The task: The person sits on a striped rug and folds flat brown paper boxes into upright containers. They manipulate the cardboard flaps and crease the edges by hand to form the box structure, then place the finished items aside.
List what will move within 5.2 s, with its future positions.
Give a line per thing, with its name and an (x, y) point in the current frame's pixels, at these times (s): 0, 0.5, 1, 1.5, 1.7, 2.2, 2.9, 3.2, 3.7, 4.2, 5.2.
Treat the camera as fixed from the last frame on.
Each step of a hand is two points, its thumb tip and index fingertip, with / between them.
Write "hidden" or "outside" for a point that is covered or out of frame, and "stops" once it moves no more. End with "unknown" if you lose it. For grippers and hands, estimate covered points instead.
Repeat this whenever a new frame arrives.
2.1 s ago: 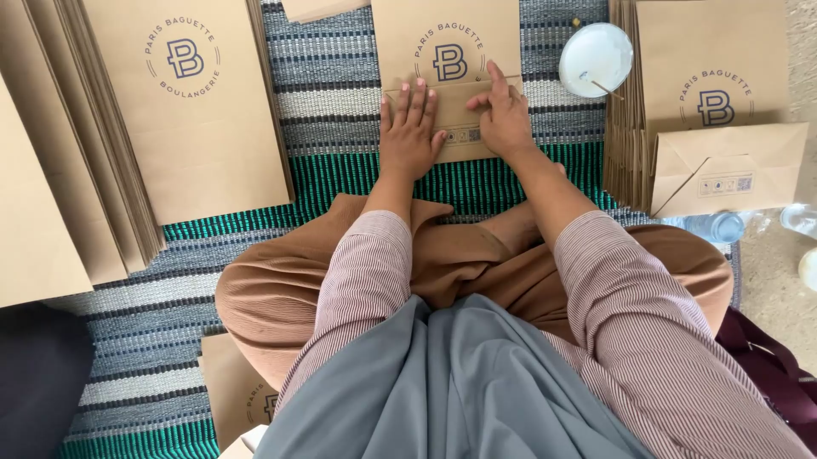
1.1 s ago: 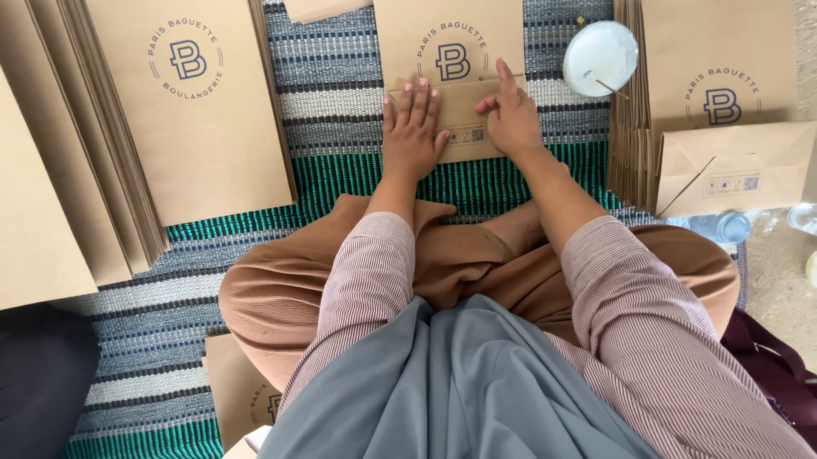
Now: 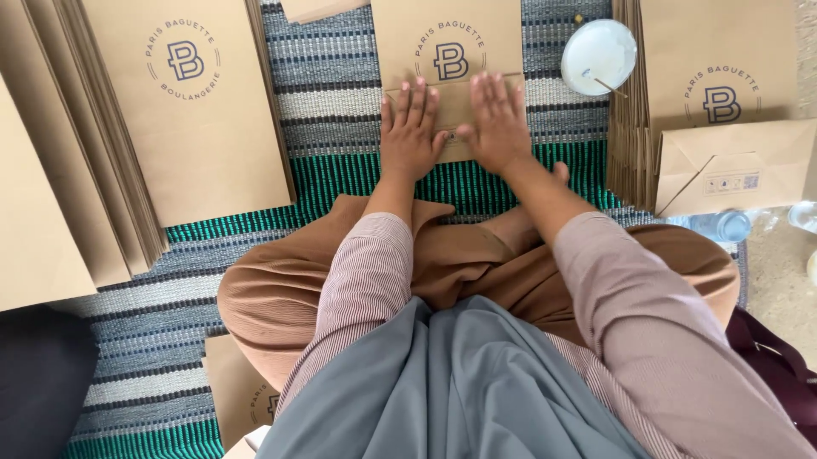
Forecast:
brown paper bag with folded bottom: (449, 70) (449, 70) (449, 70) (449, 70) (449, 70) (449, 70) (449, 70) (449, 70) (449, 70) (439, 64) (604, 150)
left hand: (449, 130)/(435, 88) (393, 106)/(355, 73) (423, 118)/(434, 122) (428, 118)/(433, 127) (414, 130)/(423, 138) (400, 149)/(401, 160) (396, 175)/(397, 175) (394, 156)/(408, 128) (440, 129)/(426, 89) (409, 116)/(370, 88) (492, 151)/(534, 138)
right hand: (456, 125)/(476, 77) (469, 114)/(481, 74) (455, 125)/(472, 81) (451, 127)/(469, 81) (451, 127)/(467, 81) (449, 128)/(466, 80) (448, 128)/(464, 80) (449, 126)/(464, 81) (463, 119)/(487, 69) (527, 91)/(545, 63) (755, 145)/(770, 110)

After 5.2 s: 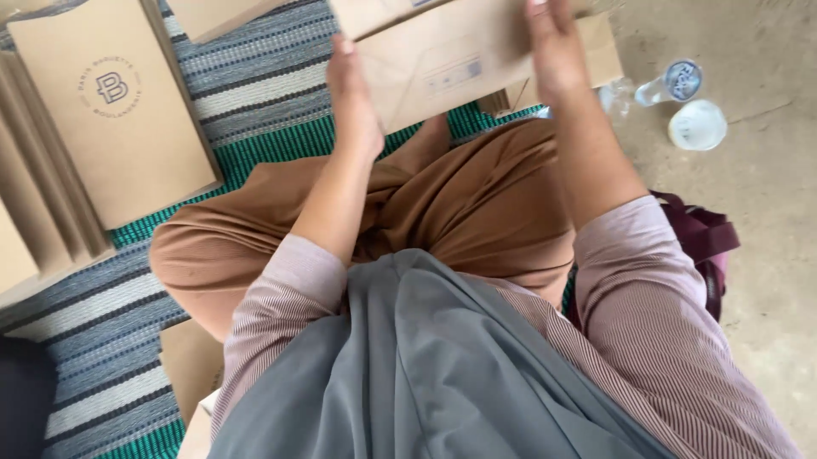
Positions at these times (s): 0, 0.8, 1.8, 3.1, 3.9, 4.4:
brown paper bag with folded bottom: (437, 38) (530, 14) (526, 24) stops
brown paper bag with open ends: (116, 107) (116, 107) (116, 107) (151, 121) (299, 10) (309, 3)
left hand: (335, 39)/(374, 35) (505, 24)/(491, 46) (296, 115)/(304, 122) (220, 86)/(223, 79) (210, 79)/(173, 46) (340, 84)/(308, 45)
right hand: outside (581, 31)/(605, 7) (351, 97)/(362, 116) (251, 145)/(239, 146) outside (322, 97)/(324, 38)

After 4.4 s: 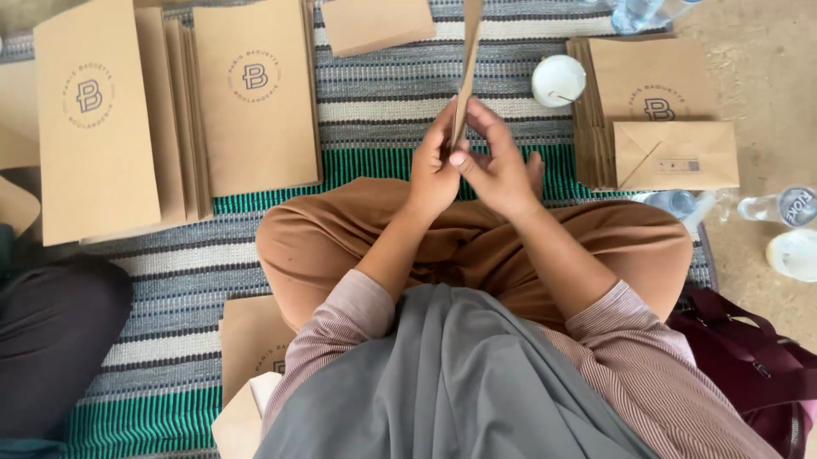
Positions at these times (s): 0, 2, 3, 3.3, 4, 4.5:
brown paper bag with open ends: (467, 70) (485, 93) (476, 78) (481, 90) (479, 94) (460, 89)
left hand: (466, 142)/(452, 104) (439, 137)/(437, 115) (467, 156)/(468, 125) (508, 172)/(508, 130) (515, 167)/(500, 132) (506, 155)/(484, 118)
right hand: (453, 153)/(471, 103) (474, 22)/(489, 42) (491, 70)/(459, 81) (423, 43)/(454, 92) (414, 51)/(440, 126) (413, 86)/(416, 115)

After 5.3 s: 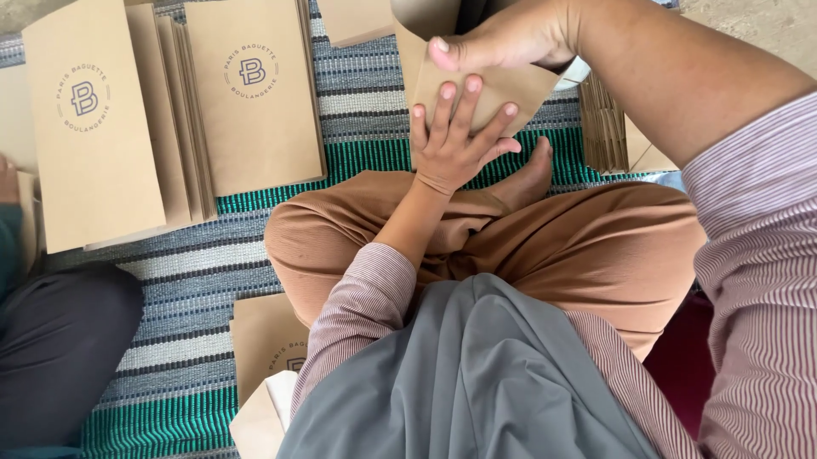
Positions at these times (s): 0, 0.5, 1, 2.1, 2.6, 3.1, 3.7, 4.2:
brown paper bag with open ends: (475, 77) (478, 66) (463, 63) (475, 71) (469, 72) (467, 71) (472, 77) (475, 80)
left hand: (525, 150)/(511, 106) (519, 142)/(501, 84) (513, 136)/(485, 73) (443, 142)/(460, 43) (453, 132)/(452, 58) (451, 133)/(447, 64) (458, 125)/(453, 86) (462, 123)/(457, 96)

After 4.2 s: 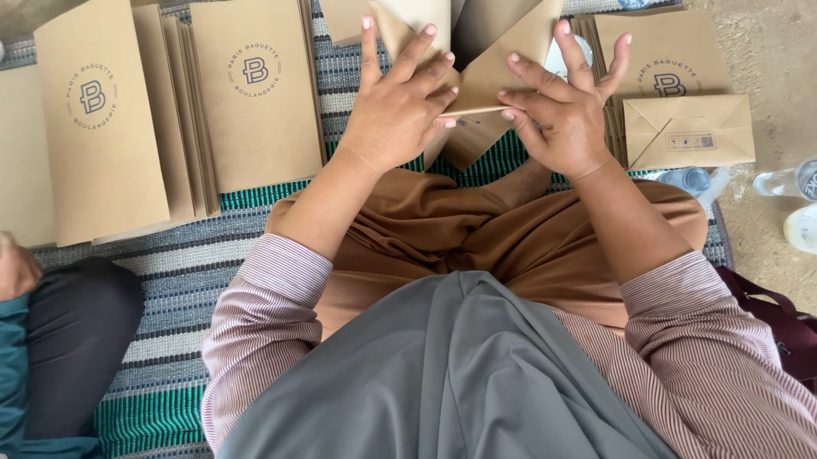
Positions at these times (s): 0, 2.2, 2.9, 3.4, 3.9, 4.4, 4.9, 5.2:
brown paper bag with open ends: (472, 74) (451, 60) (447, 58) (450, 59) (466, 57) (473, 56) (469, 56) (464, 56)
left hand: (460, 117)/(455, 91) (458, 87)/(448, 55) (482, 93)/(476, 81) (485, 95)/(478, 94) (483, 103)/(482, 87) (485, 106)/(484, 91) (489, 103)/(486, 74) (483, 97)/(490, 85)
right hand: (506, 102)/(496, 97) (514, 38)/(495, 21) (488, 80)/(475, 64) (487, 81)/(491, 73) (530, 58)/(522, 57) unknown

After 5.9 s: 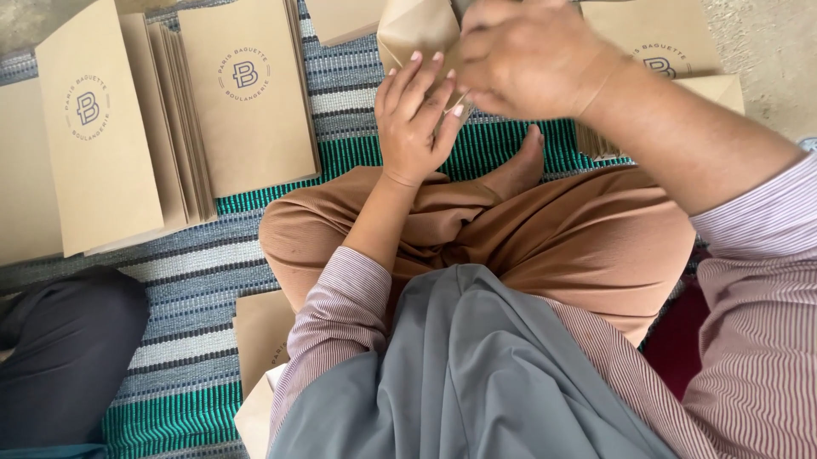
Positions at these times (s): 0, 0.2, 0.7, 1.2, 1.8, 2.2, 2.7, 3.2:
brown paper bag with open ends: (431, 51) (428, 53) (453, 57) (492, 71) (513, 104) (518, 106) (516, 103) (509, 102)
left hand: (455, 103)/(453, 84) (458, 107)/(454, 96) (456, 111)/(458, 99) (526, 158)/(514, 107) (455, 90)/(447, 54) (462, 100)/(452, 62) (457, 104)/(444, 67) (455, 107)/(444, 69)
right hand: (467, 89)/(476, 82) (451, 100)/(463, 97) (529, 44)/(527, 43) (434, 10)/(464, 9) (471, 77)/(454, 62) (460, 65)/(456, 81) (478, 52)/(468, 44) (478, 41)/(479, 30)

